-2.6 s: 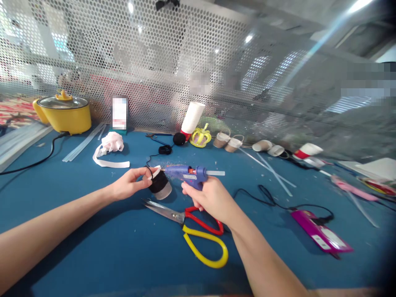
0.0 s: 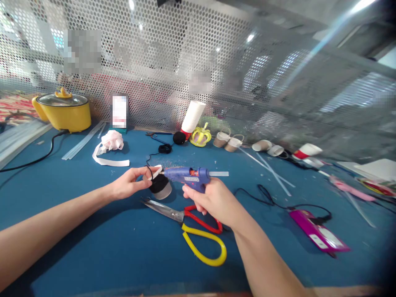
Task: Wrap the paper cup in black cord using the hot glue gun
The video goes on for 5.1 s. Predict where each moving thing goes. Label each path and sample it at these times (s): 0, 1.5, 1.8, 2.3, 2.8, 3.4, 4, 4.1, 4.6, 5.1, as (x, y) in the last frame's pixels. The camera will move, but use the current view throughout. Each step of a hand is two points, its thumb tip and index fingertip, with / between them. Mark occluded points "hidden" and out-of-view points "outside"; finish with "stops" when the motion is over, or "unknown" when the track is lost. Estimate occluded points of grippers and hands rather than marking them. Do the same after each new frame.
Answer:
paper cup wrapped in black cord: (160, 184) (161, 184) (161, 184) (160, 184) (158, 185) (158, 184) (162, 192) stops
blue hot glue gun: (192, 177) (193, 174) (192, 172) (196, 159) hidden hidden (185, 168) stops
left hand: (154, 182)/(148, 185) (154, 182)/(147, 184) (154, 182)/(147, 184) (154, 183)/(147, 184) (153, 186)/(150, 189) (154, 180)/(148, 182) (156, 183)/(153, 187) (156, 184)/(154, 187) (154, 184)/(153, 187) (160, 191)/(158, 187)
right hand: (184, 187)/(187, 197) (185, 185)/(190, 196) (185, 183)/(189, 194) (190, 162)/(191, 168) (169, 155)/(173, 163) (165, 162)/(163, 162) (171, 168)/(171, 170) (170, 168)/(171, 171) (170, 169)/(171, 176) (173, 169)/(172, 176)

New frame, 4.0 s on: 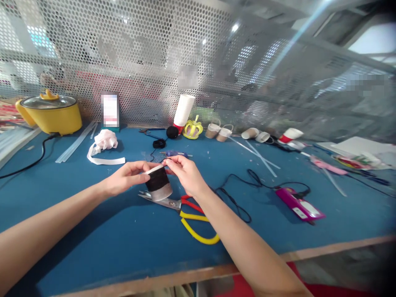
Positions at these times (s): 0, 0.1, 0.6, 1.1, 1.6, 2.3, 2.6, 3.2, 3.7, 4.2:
paper cup wrapped in black cord: (158, 183) (159, 183) (160, 184) (160, 183) (157, 183) (156, 180) (155, 181) (158, 178) (158, 175) (158, 175)
blue hot glue gun: (176, 156) (176, 156) (176, 156) (176, 156) (176, 156) (176, 156) (176, 156) (177, 156) (178, 157) (197, 156)
left hand: (152, 175)/(150, 179) (152, 176)/(150, 179) (150, 176)/(150, 179) (157, 182)/(155, 179) (155, 180)/(155, 180) (154, 179)/(155, 176) (152, 176)/(151, 179) stops
right hand: (165, 160)/(166, 163) (165, 160)/(166, 163) (165, 161)/(166, 168) (167, 161)/(167, 167) (165, 165)/(161, 163) (161, 165)/(160, 164) (159, 166)/(159, 167) (137, 143)/(137, 147) (182, 165)/(186, 164) (185, 165)/(184, 166)

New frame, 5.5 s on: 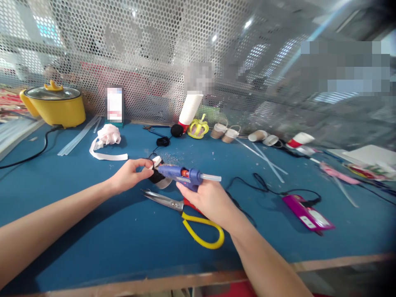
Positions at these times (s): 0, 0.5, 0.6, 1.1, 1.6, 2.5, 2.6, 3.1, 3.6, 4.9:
blue hot glue gun: (184, 176) (192, 170) (189, 173) (190, 171) (194, 166) (196, 166) (196, 166) (194, 170) (196, 168) hidden
right hand: (181, 181)/(180, 181) (185, 178)/(187, 185) (184, 180)/(186, 187) (184, 180)/(186, 186) (185, 176)/(190, 186) (186, 175)/(192, 185) (186, 176)/(192, 185) (185, 181)/(191, 191) (186, 178)/(191, 187) (171, 150)/(171, 154)

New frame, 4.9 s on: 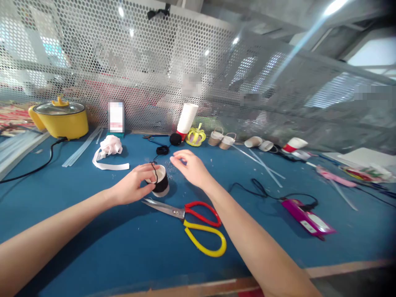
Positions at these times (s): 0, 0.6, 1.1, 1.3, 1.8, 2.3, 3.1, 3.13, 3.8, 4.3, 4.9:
left hand: (154, 185)/(153, 188) (155, 179)/(155, 180) (157, 180)/(160, 183) (156, 179)/(161, 181) (156, 177)/(159, 181) (156, 178)/(155, 183) (153, 176)/(153, 178) (153, 176)/(153, 178) (158, 182)/(158, 178) (158, 179)/(159, 178) (158, 179)/(156, 180)
right hand: (170, 158)/(171, 162) (169, 163)/(170, 169) (173, 167)/(175, 174) (175, 168)/(175, 174) (174, 166)/(173, 172) (173, 166)/(173, 172) (173, 165)/(172, 168) (173, 165)/(172, 168) (164, 171)/(164, 174) (164, 171)/(164, 174) (161, 173)/(161, 176)

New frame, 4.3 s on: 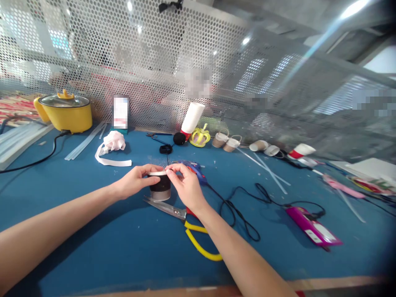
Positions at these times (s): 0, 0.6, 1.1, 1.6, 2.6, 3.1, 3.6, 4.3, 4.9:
blue hot glue gun: (194, 169) (194, 169) (194, 169) (194, 169) (189, 167) (188, 166) (193, 168) (199, 173) (190, 184)
small bundle of black cord: (166, 149) (166, 149) (165, 149) (166, 150) (166, 155) stops
left hand: (161, 178)/(162, 178) (162, 179)/(159, 179) (162, 179)/(160, 180) (162, 179)/(159, 179) (162, 180)/(156, 181) (159, 180)/(154, 179) (159, 180)/(154, 180) (158, 177)/(153, 176) (157, 176)/(153, 175)
right hand: (168, 170)/(168, 173) (165, 172)/(165, 176) (165, 172)/(166, 176) (165, 172)/(167, 177) (146, 139)/(149, 140) (195, 166)/(195, 168) (197, 176)/(196, 175) (189, 185)/(186, 183) (184, 190)/(181, 189)

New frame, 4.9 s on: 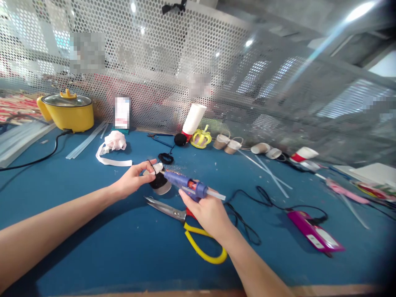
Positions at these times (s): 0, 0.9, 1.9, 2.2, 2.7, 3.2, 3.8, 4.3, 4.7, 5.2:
blue hot glue gun: (190, 186) (189, 186) (192, 185) (195, 179) (194, 182) (189, 187) (195, 179) (195, 178) (195, 179) (196, 181)
right hand: (184, 191)/(180, 190) (183, 191)/(179, 191) (184, 191)/(184, 195) (186, 186)/(196, 203) (186, 189)/(193, 204) (181, 194)/(182, 199) (185, 185)/(194, 200) (185, 184)/(194, 200) (185, 185)/(189, 195) (187, 189)/(192, 200)

